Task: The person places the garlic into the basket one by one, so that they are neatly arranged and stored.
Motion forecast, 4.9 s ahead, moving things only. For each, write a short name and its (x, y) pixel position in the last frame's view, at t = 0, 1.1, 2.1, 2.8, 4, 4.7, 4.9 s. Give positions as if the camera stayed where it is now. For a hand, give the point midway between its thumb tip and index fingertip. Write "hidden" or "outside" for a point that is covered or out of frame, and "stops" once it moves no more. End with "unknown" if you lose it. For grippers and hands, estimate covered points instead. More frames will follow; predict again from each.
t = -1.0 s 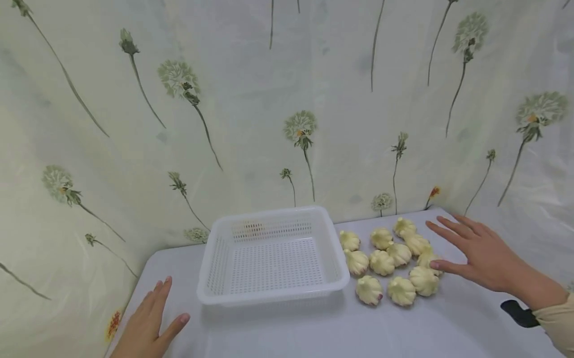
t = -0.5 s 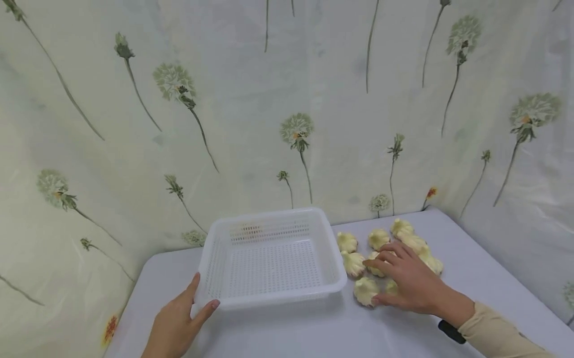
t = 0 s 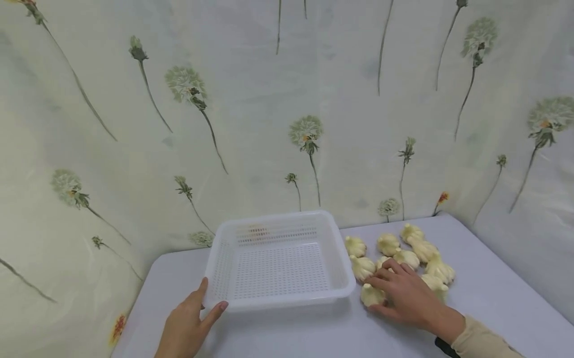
garlic bulb: (372, 295) (372, 292) (335, 247) (296, 230) (249, 246) (244, 251) (243, 251)
right hand: (373, 291) (378, 290) (346, 249) (308, 232) (262, 244) (257, 247) (257, 248)

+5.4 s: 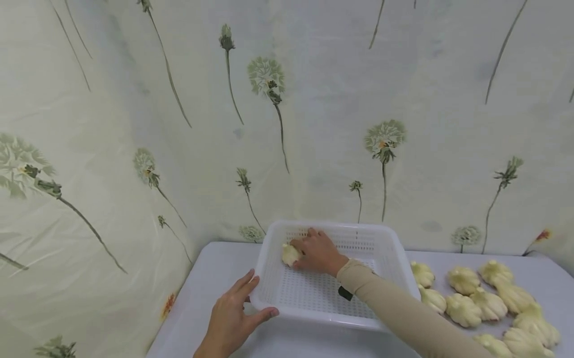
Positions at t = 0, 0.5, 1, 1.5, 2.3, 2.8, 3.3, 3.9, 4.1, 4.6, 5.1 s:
right hand: (303, 253) (300, 254) (298, 240) (343, 234) (472, 309) (495, 346) (495, 350) (496, 350) (497, 351) (499, 353) (502, 356)

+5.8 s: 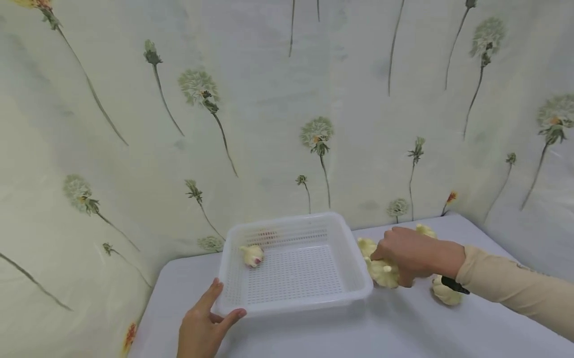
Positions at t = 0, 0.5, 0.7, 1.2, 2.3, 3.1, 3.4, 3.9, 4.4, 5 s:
garlic bulb: (384, 272) (345, 249) (326, 244) (292, 244) (272, 252) stops
right hand: (402, 272) (358, 251) (339, 249) (303, 246) (289, 256) (289, 255) (294, 250) (329, 228) (374, 237) (385, 267)

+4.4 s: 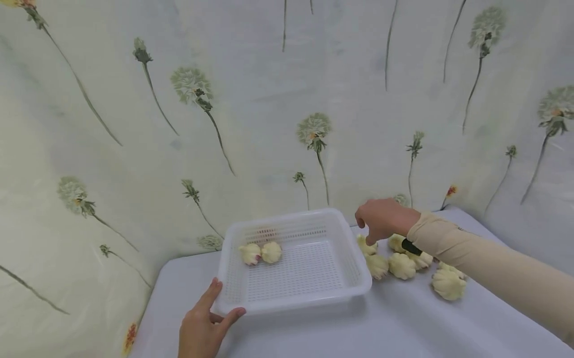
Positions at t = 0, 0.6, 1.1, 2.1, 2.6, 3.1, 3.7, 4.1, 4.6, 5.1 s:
garlic bulb: (376, 266) (376, 266) (374, 267) (376, 268) (376, 269) (374, 255) (346, 220) (326, 219) (305, 227) (296, 237)
right hand: (373, 235) (385, 264) (382, 268) (388, 270) (385, 271) (383, 254) (354, 219) (336, 219) (315, 228) (306, 237)

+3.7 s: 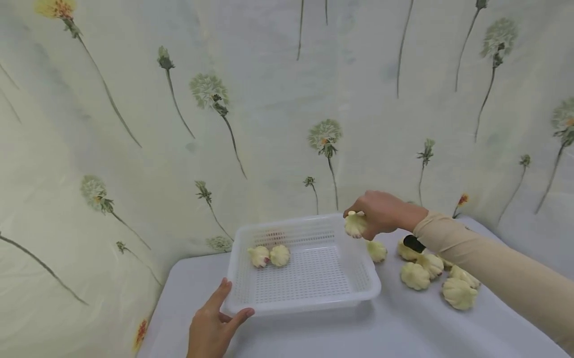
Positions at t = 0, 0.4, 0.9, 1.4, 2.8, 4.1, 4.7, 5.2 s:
garlic bulb: (355, 225) (335, 223) (315, 231) (305, 240) (298, 249) stops
right hand: (363, 224) (345, 224) (324, 232) (315, 241) (307, 251) (372, 222) (378, 246) (378, 249)

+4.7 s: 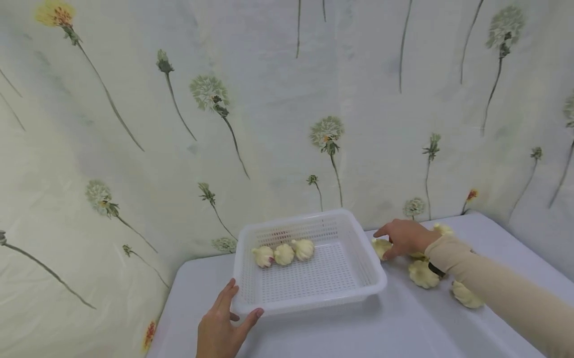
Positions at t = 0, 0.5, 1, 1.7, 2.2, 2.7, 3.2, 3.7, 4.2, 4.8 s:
garlic bulb: (381, 249) (379, 247) (378, 246) (377, 248) (377, 249) (379, 239) (374, 220) (353, 218) (332, 231) (323, 237)
right hand: (386, 246) (386, 249) (388, 252) (389, 254) (391, 251) (392, 241) (385, 226) (367, 224) (343, 234) (334, 238)

